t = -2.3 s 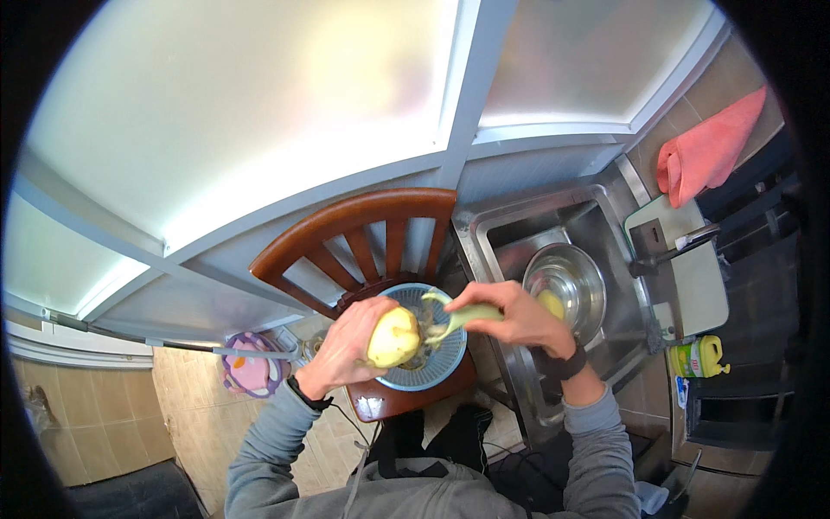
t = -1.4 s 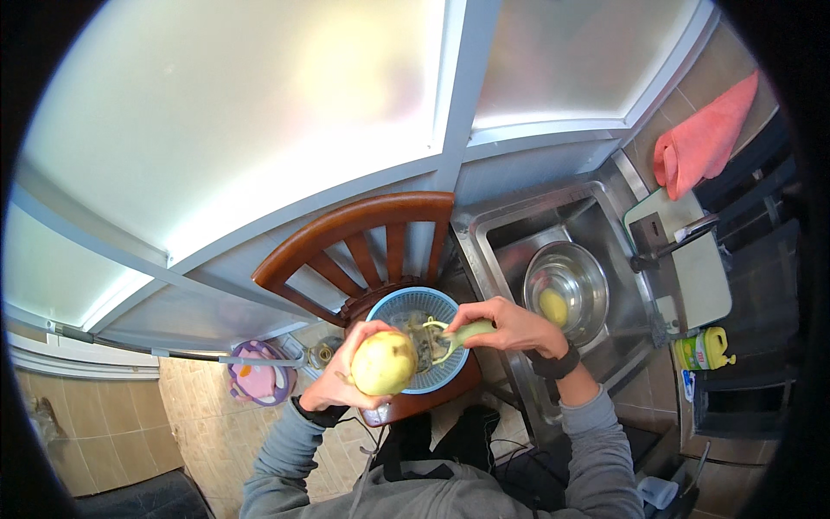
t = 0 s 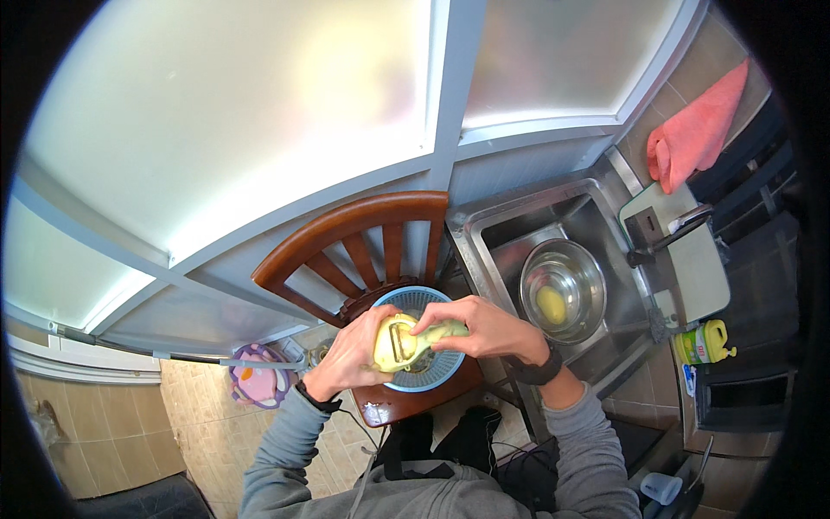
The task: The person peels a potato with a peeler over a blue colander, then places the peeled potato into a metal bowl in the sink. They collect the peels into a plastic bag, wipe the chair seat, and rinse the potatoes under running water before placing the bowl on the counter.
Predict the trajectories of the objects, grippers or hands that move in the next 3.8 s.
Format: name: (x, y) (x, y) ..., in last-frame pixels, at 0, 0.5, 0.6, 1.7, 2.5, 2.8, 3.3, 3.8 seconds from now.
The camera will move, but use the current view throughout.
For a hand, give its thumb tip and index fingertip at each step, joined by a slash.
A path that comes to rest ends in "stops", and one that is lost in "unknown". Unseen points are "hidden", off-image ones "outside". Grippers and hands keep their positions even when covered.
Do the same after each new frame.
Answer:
large peeled potato: (394, 343) (390, 341) (390, 344) (387, 323) (542, 289) (529, 299) (541, 293) (541, 293)
light green peeler: (421, 339) (420, 340) (428, 341) (423, 356) (566, 358) (600, 363) (594, 335) (592, 321)
left hand: (391, 373)/(396, 313) (381, 358)/(388, 313) (380, 359)/(386, 315) (372, 318)/(390, 304) (554, 285)/(551, 288) (545, 294)/(541, 298) (478, 262)/(467, 252) (369, 351)/(368, 348)
right hand: (441, 346)/(422, 329) (432, 347)/(419, 331) (439, 348)/(427, 333) (418, 359)/(428, 332) (575, 368)/(578, 347) (607, 373)/(603, 361) (595, 344)/(588, 331) (593, 333)/(592, 319)

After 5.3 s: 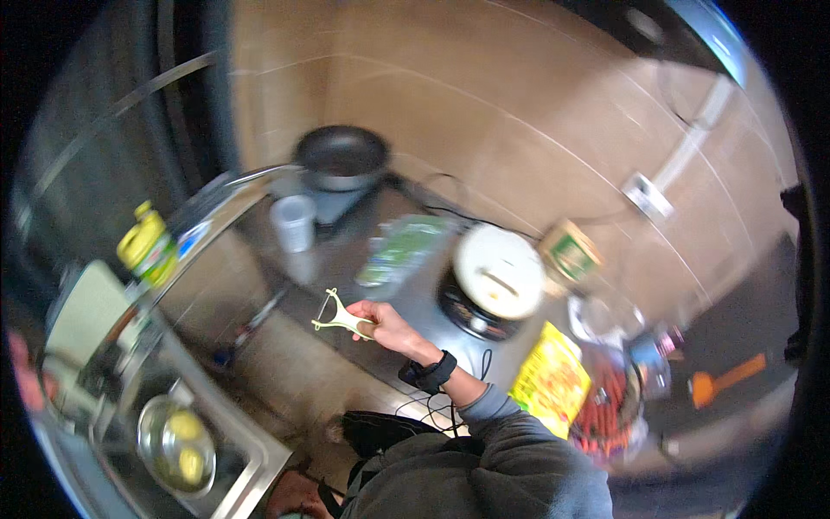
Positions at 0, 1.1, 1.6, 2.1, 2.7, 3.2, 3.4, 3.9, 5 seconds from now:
light green peeler: (342, 318) (737, 264) hidden hidden hidden hidden hidden hidden hidden
clear plastic bag: (88, 234) (88, 234) (88, 234) (88, 234) (88, 234) (88, 234) (88, 234) (83, 226) outside
left hand: (270, 504)/(257, 510) (328, 389)/(300, 391) (301, 487)/(281, 501) outside outside outside outside outside outside
right hand: (359, 328)/(346, 316) (734, 272)/(737, 272) (724, 284)/(724, 283) unknown

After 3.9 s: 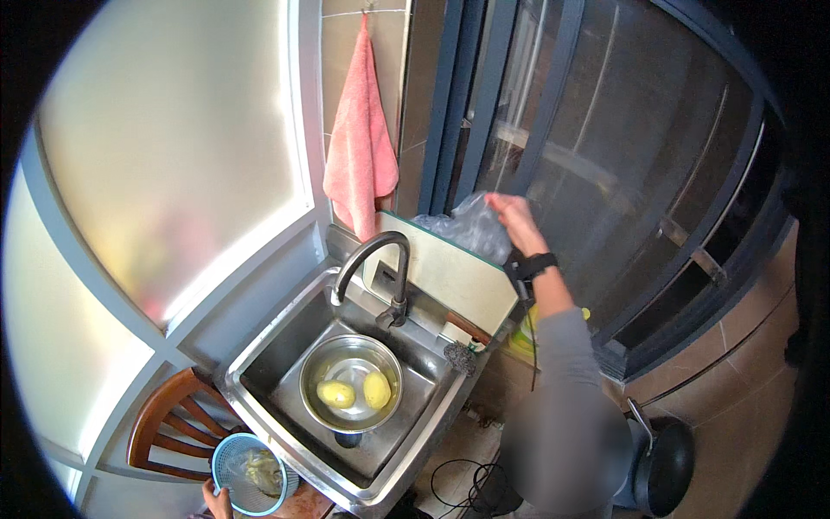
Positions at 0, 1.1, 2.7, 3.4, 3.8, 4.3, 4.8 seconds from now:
clear plastic bag: (467, 227) (254, 516) outside outside (230, 517) outside outside
potato peels in thin plastic liner: (262, 471) (262, 471) (285, 467) (289, 466) (255, 448) (212, 474) outside
left hand: (220, 487)/(208, 478) outside outside outside outside outside outside/(204, 503)
right hand: (491, 198)/(485, 202) (303, 506)/(302, 508) (292, 494)/(272, 471) (285, 467)/(276, 461) (249, 444)/(243, 434) (208, 475)/(201, 460) outside

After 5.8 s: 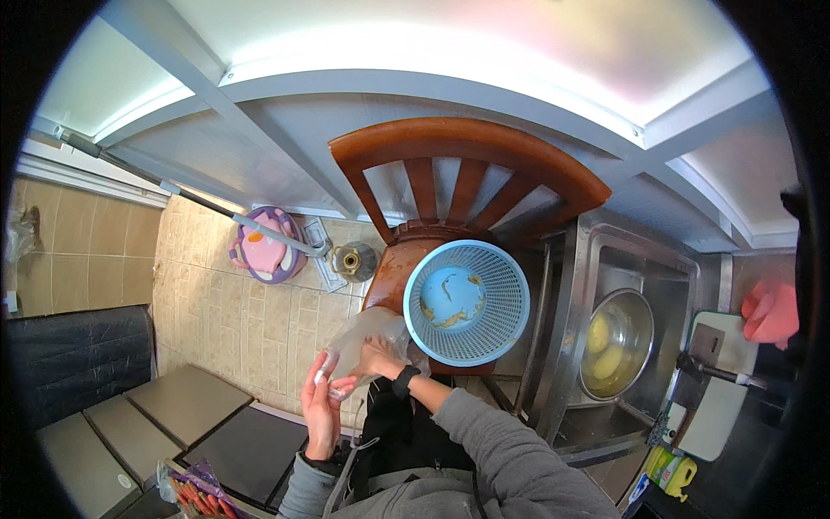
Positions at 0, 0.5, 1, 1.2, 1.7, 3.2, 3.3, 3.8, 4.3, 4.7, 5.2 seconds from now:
clear plastic bag: (367, 344) (358, 337) (363, 318) (367, 321) (367, 321) (369, 320) (369, 320) (369, 319) (368, 319) (369, 322) (375, 329)
potato peels in thin plastic liner: (373, 348) (362, 332) hidden hidden hidden hidden hidden hidden hidden hidden (379, 328)
small clump of potato peels: (450, 317) (450, 317) (450, 317) (450, 317) (450, 317) (455, 313) (454, 315) (442, 316) (440, 318) (439, 317) (446, 288)
left hand: (322, 373)/(323, 352) (326, 358)/(321, 332) (408, 329)/(393, 319) (415, 319)/(414, 324) (418, 319)/(418, 328) (422, 320)/(421, 328) (422, 319)/(421, 327) (423, 319)/(420, 328) (423, 321)/(420, 327) (425, 323)/(422, 327) (346, 338)/(344, 310)
right hand: (356, 376)/(367, 346) (377, 340)/(374, 334) (452, 296)/(443, 287) (466, 294)/(458, 280) (453, 303)/(458, 292) (470, 313)/(467, 290) (469, 323)/(469, 299) (445, 321)/(447, 316) (444, 343)/(438, 319) (434, 329)/(434, 326) (437, 303)/(435, 291)

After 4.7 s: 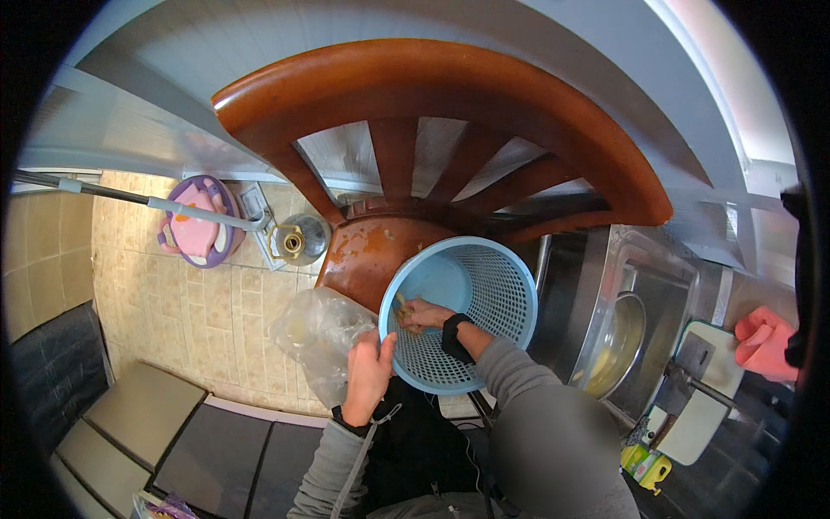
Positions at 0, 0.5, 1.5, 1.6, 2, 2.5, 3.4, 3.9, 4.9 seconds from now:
clear plastic bag: (320, 339) (331, 362) outside outside (282, 483) (267, 417) (329, 462) (316, 445) (313, 388)
potato peels in thin plastic liner: hidden (335, 361) outside outside (286, 481) (266, 419) (318, 472) (303, 450) hidden
small clump of potato peels: (406, 314) (433, 333) hidden hidden hidden hidden hidden hidden hidden
left hand: (392, 339)/(388, 341) (293, 379)/(286, 339) unknown
right hand: (398, 325)/(397, 318) (410, 320)/(407, 302) outside/(401, 482) (465, 507)/(435, 478) (415, 264)/(428, 264) (408, 258)/(414, 262) (321, 408)/(319, 386) (494, 351)/(516, 343) (443, 315)/(444, 311)

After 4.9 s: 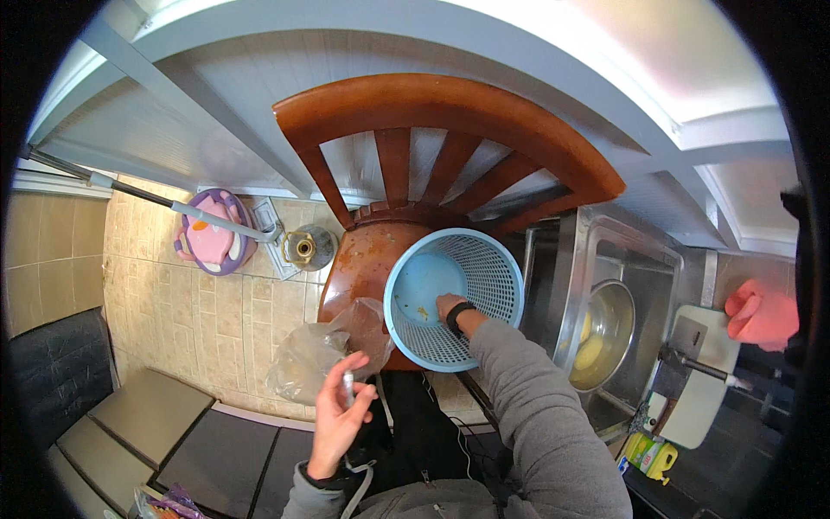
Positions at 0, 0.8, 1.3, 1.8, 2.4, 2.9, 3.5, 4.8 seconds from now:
blue plastic colander basket: (454, 300) (458, 313) stops
clear plastic bag: (324, 354) (323, 337) (322, 337) (323, 336) (324, 335) (317, 337) (329, 379) (346, 316)
left hand: (372, 390)/(359, 357) (401, 336)/(392, 342) (401, 332)/(392, 339) (403, 330)/(395, 337) (406, 332)/(396, 337) (382, 338)/(371, 338) (303, 426)/(276, 363) (402, 350)/(391, 328)
right hand: (442, 312)/(444, 310) (423, 330)/(425, 324) (421, 313)/(410, 298) (434, 319)/(426, 304) (419, 335)/(414, 332) (423, 312)/(421, 312) (315, 373)/(306, 366) (404, 321)/(409, 318)

